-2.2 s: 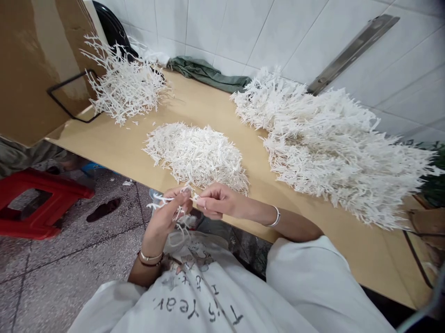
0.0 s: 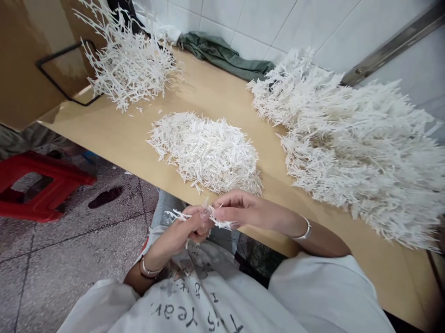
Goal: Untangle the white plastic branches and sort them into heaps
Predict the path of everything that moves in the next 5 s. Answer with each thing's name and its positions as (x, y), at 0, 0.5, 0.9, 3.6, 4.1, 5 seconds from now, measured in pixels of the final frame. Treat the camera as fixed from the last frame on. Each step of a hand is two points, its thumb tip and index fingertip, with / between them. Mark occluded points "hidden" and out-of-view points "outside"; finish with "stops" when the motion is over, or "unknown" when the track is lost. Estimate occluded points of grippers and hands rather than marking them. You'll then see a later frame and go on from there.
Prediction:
white plastic branch: (198, 220) (189, 224) (192, 218) (220, 224) (222, 229) (202, 244)
right hand: (212, 217)/(233, 228) (206, 238)/(219, 233) (209, 223)/(234, 232) (239, 210)/(250, 223) (250, 235)/(253, 243) (231, 256)/(233, 258)

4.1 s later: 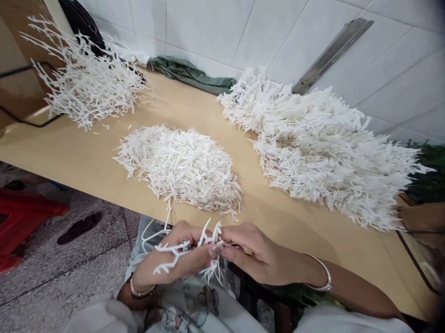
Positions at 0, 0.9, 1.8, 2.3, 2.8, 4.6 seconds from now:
white plastic branch: (195, 248) (176, 271) (169, 302) (139, 279) (150, 260) (100, 295)
small white plastic sprig: hidden hidden (198, 300) (232, 168) hidden hidden
left hand: (215, 249)/(210, 264) (203, 274)/(193, 281) outside (167, 261)/(172, 280) (165, 235)/(172, 252) (88, 288)/(85, 320)
right hand: (222, 250)/(229, 260) (209, 280)/(213, 281) (211, 327)/(236, 294) (226, 171)/(244, 181) (215, 168)/(216, 162) (213, 195)/(224, 206)

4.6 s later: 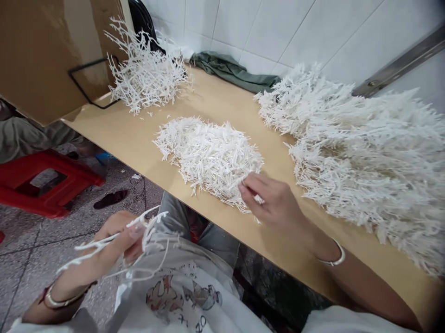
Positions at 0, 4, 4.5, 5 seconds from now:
white plastic branch: (139, 240) (204, 287) (192, 280) (202, 246)
right hand: (243, 186)/(252, 199) (210, 279)/(241, 245) (214, 271)/(241, 241) (216, 234)/(230, 215)

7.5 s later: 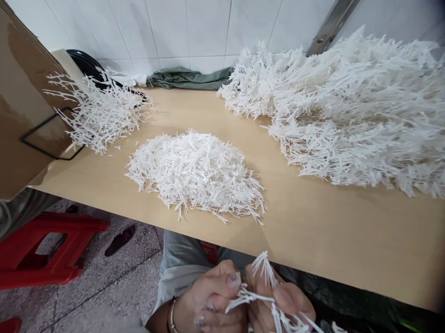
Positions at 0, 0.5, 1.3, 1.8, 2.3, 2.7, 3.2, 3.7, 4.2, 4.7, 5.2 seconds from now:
white plastic branch: (275, 305) (262, 274) (257, 264) (246, 278) (247, 303) (249, 299) (238, 293) (243, 312) (244, 327) (249, 325) (240, 325)
small white plastic sprig: (238, 299) (170, 198) hidden hidden hidden hidden hidden hidden hidden hidden hidden
left hand: (205, 257)/(209, 293) (183, 183)/(178, 204) (186, 148)/(189, 128) (240, 250)/(237, 254) (242, 255)/(225, 278) (239, 269)/(241, 259) (240, 263)/(224, 279) (211, 257)/(212, 290) (195, 254)/(202, 284) (203, 290)/(220, 279) (223, 277)/(229, 281)
right hand: (270, 298)/(256, 314) (271, 252)/(266, 254) (262, 245)/(254, 265) (246, 254)/(239, 262) (247, 273)/(252, 296) (245, 261)/(254, 292) (237, 252)/(254, 285) (242, 274)/(254, 306) (247, 288)/(256, 322) (256, 274)/(259, 314) (246, 287)/(244, 303)

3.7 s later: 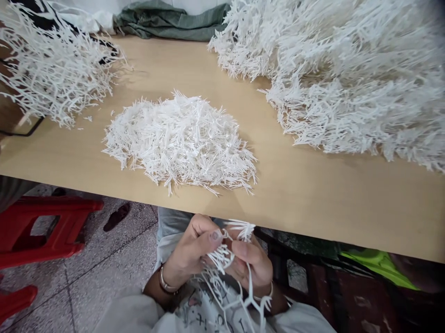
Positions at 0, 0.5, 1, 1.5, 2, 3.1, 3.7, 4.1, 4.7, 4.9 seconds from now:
white plastic branch: (233, 273) (234, 286) (238, 284) (231, 285) (212, 289) (212, 317) (230, 284) (240, 265) (235, 258) (239, 262)
left hand: (203, 230)/(205, 255) (185, 229)/(194, 252) (194, 265)/(212, 249) (215, 247)/(221, 249) (208, 278)/(196, 295) (217, 273)/(185, 268) (195, 298)/(194, 289) (190, 173)/(181, 201) (182, 107)/(182, 127) (178, 110)/(179, 115)
right hand: (233, 243)/(242, 266) (238, 255)/(244, 278) (248, 242)/(247, 273) (237, 255)/(234, 265) (218, 274)/(217, 271) (213, 294)/(244, 301) unknown

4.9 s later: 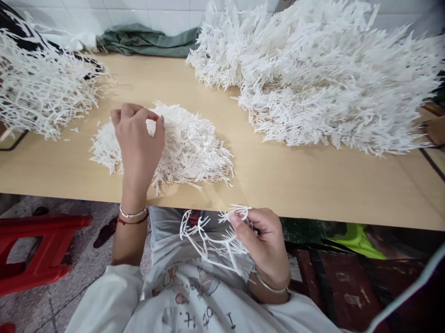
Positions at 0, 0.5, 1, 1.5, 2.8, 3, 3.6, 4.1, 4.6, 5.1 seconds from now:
white plastic branch: (217, 238) (213, 253) (212, 287) (219, 255) (222, 242) (222, 233) (232, 227) (227, 237) (219, 249) (267, 304)
small white plastic sprig: hidden hidden hidden hidden hidden hidden hidden hidden (215, 239) (151, 220)
left hand: (160, 117)/(162, 122) (219, 224)/(207, 236) (198, 280)/(174, 286) (185, 244)/(184, 236) (167, 127)/(154, 131) (168, 109)/(151, 128) (238, 230)/(208, 220) (220, 230)/(204, 246) (207, 238)/(192, 243) (151, 221)/(147, 227)
right hand: (231, 213)/(247, 242) (216, 233)/(244, 244) (218, 290)/(239, 273) (227, 246)/(250, 249) (240, 231)/(266, 238) (243, 219)/(264, 232) (224, 222)/(250, 230) (221, 237)/(240, 243) (228, 240)/(255, 249) (270, 287)/(308, 283)

